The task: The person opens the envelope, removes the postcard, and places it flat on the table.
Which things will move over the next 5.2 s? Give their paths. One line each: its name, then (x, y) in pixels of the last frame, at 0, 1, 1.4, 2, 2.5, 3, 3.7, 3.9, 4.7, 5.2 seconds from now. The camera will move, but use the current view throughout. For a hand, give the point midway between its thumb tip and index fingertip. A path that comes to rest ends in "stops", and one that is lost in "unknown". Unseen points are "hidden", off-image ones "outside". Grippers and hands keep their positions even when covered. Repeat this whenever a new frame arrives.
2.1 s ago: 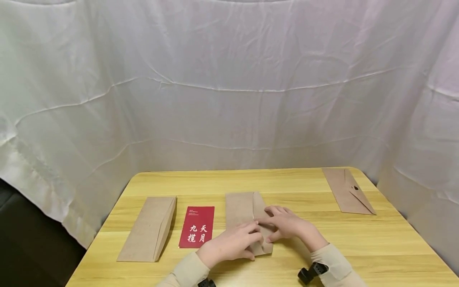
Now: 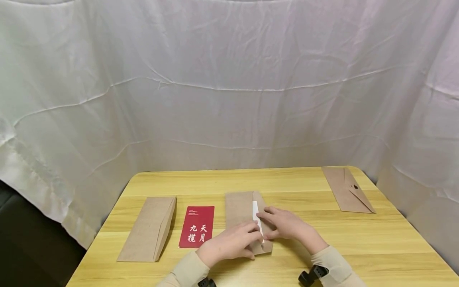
white postcard with dark writing: (257, 219) (261, 221) (264, 221) (265, 220) (266, 223) (267, 224) (276, 220) (279, 219) (289, 216) (290, 215)
right hand: (262, 225) (268, 220) (271, 217) (265, 206) (266, 205) (269, 206) (278, 203) (280, 202) (290, 198) (291, 199)

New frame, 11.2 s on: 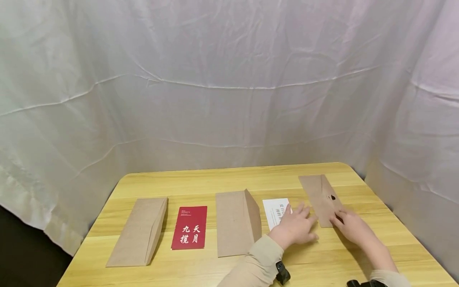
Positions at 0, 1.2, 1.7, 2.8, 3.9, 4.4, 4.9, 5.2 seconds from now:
brown envelope with dark heart seal: (323, 201) (315, 209) (315, 212) (319, 212) (323, 212) stops
left hand: (321, 228) (326, 252) (325, 254) unknown
right hand: (333, 214) (329, 223) (327, 214) (328, 207) (346, 207) (345, 212) stops

